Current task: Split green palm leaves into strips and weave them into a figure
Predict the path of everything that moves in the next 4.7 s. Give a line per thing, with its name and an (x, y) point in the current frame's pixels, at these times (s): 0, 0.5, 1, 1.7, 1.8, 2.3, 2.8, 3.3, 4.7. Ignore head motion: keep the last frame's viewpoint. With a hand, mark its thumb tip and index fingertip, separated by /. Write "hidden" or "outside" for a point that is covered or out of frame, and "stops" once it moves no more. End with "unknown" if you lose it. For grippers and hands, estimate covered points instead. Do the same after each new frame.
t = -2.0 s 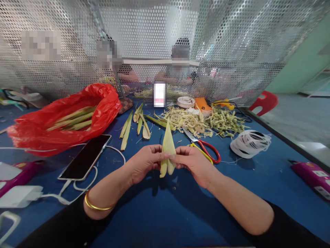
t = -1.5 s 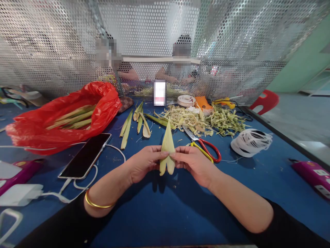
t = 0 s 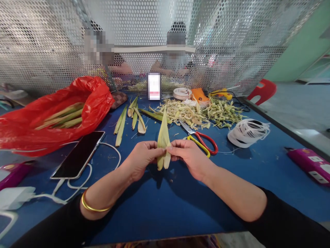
green palm leaf: (164, 141) (162, 134) (164, 136) (161, 144) (161, 150) (161, 151) (161, 152) (159, 155) (151, 146)
left hand: (169, 150)/(166, 151) (166, 145)/(162, 147) (169, 149)/(165, 151) (166, 143)/(162, 151) (168, 146)/(163, 153) (167, 147)/(161, 152) (168, 148)/(162, 154) (168, 145)/(162, 153) (157, 139)/(154, 144)
right hand: (164, 149)/(170, 152) (167, 144)/(170, 149) (170, 137)/(171, 147) (166, 146)/(169, 152) (167, 142)/(168, 149) (165, 143)/(169, 150) (170, 138)/(173, 147) (165, 143)/(167, 150) (191, 126)/(197, 137)

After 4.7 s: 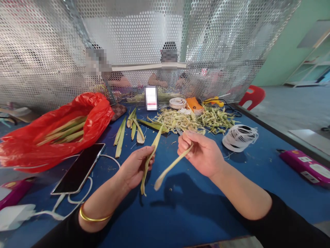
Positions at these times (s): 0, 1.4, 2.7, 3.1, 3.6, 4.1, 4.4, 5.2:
green palm leaf: (150, 156) (160, 145) (165, 149) (162, 166) (157, 164) (162, 179) (160, 183) (153, 179)
palm leaf strip with rounded end: (174, 163) (185, 182) stops
left hand: (156, 148)/(153, 153) (165, 154)/(161, 158) (165, 153)/(160, 161) (165, 152)/(162, 162) (162, 151)/(158, 160) (167, 154)/(164, 163) (165, 153)/(160, 161) (160, 150)/(155, 158)
right hand: (185, 135)/(191, 145) (159, 162)/(166, 168) (168, 147)/(168, 156) (159, 163)/(161, 168) (165, 158)/(173, 168) (161, 159)/(170, 165) (164, 158)/(172, 165) (192, 138)/(198, 147)

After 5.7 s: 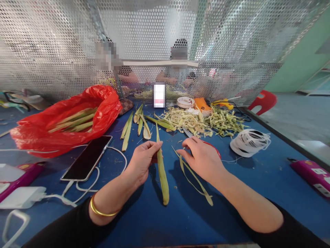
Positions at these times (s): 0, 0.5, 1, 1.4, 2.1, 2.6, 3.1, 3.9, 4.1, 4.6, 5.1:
green palm leaf: (161, 169) (172, 155) (171, 153) (172, 152) (173, 156) (173, 152) (174, 150) (173, 145) (172, 144) (170, 142) (166, 136)
pale curved palm leaf strip: (185, 174) (182, 187) stops
left hand: (164, 141)/(159, 149) (178, 156)/(173, 158) (175, 154)/(170, 156) (176, 153)/(172, 160) (177, 153)/(175, 162) (178, 153)/(174, 161) (178, 154)/(173, 156) (175, 153)/(172, 158) (176, 153)/(172, 158) (173, 150)/(170, 157) (173, 150)/(167, 156)
right hand: (179, 153)/(184, 156) (171, 159)/(176, 164) (172, 158)/(175, 162) (171, 158)/(176, 161) (174, 157)/(177, 162) (175, 158)/(178, 163) (174, 153)/(176, 159) (172, 155)/(175, 159) (173, 155)/(176, 158) (171, 157)/(177, 161) (173, 153)/(177, 158)

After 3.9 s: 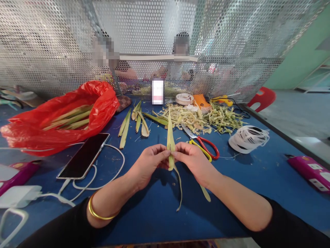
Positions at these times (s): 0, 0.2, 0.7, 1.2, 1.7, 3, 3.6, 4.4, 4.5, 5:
green palm leaf: (171, 143) (170, 141) (168, 139) (164, 133) (172, 145) (174, 164) (161, 175) (157, 177) (156, 177) (158, 175)
thin green palm leaf strip: hidden hidden hidden hidden hidden hidden hidden hidden (195, 171) (216, 144)
left hand: (173, 150)/(170, 155) (174, 150)/(170, 155) (171, 148)/(168, 154) (171, 147)/(165, 154) (180, 162)/(172, 163) (175, 149)/(171, 161) (170, 149)/(166, 161) (173, 150)/(168, 157) (172, 150)/(167, 156) (168, 146)/(164, 152)
right hand: (169, 153)/(173, 156) (171, 152)/(174, 155) (169, 155)/(175, 158) (171, 151)/(175, 155) (176, 141)/(176, 150) (169, 152)/(177, 159) (178, 151)/(184, 157) (178, 147)/(184, 157) (185, 142)/(190, 152) (227, 118)/(228, 127)

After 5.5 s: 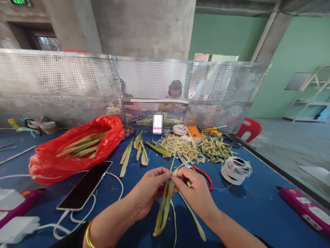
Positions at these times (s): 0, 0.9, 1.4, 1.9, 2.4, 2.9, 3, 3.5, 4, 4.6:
green palm leaf: (164, 198) (158, 203) (174, 185) (181, 180) (164, 205) (158, 208) (154, 201) (154, 197) (157, 194) (163, 193)
pale curved palm leaf strip: (174, 217) (174, 217) (174, 217) (174, 217) (174, 217) (174, 217) (174, 217) (174, 217) (178, 180) (180, 195)
left hand: (176, 173)/(171, 179) (178, 174)/(177, 185) (181, 184)/(182, 190) (180, 191)/(182, 195) (180, 177)/(182, 189) (179, 182)/(178, 191) (172, 174)/(171, 181) (163, 165)/(164, 169) (162, 166)/(164, 168) (169, 168)/(173, 174)
right hand: (173, 177)/(177, 186) (176, 169)/(178, 172) (192, 157)/(193, 163) (201, 151)/(202, 155) (178, 171)/(180, 177) (189, 162)/(189, 167) (192, 159)/(191, 163) (171, 188)/(173, 189) (176, 170)/(180, 176) (169, 177)/(172, 182)

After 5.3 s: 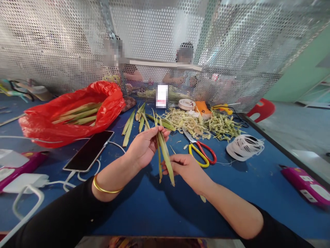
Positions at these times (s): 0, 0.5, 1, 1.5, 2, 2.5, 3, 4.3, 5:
green palm leaf: (161, 148) (165, 155) (171, 162) (174, 168) (178, 172) (172, 153) (166, 147) (163, 157) (166, 160)
palm leaf strip with rounded end: (202, 198) (202, 198) (202, 198) (202, 198) (202, 198) (202, 198) hidden (192, 174) (184, 162)
pale curved palm leaf strip: (166, 155) (168, 161) (177, 165) hidden hidden hidden hidden hidden hidden
left hand: (159, 129)/(162, 129) (164, 132)/(168, 134) (173, 137)/(178, 143) (184, 142)/(189, 145) (194, 149)/(195, 152) (176, 128)/(176, 130) (165, 123)/(168, 125) (176, 135)/(179, 138) (176, 136)/(180, 140)
right hand: (165, 163)/(162, 167) (169, 158)/(164, 159) (177, 148)/(177, 152) (190, 139)/(191, 143) (192, 138)/(193, 143) (167, 165)/(163, 165) (163, 170)/(158, 174) (179, 153)/(181, 155) (185, 141)/(184, 146)

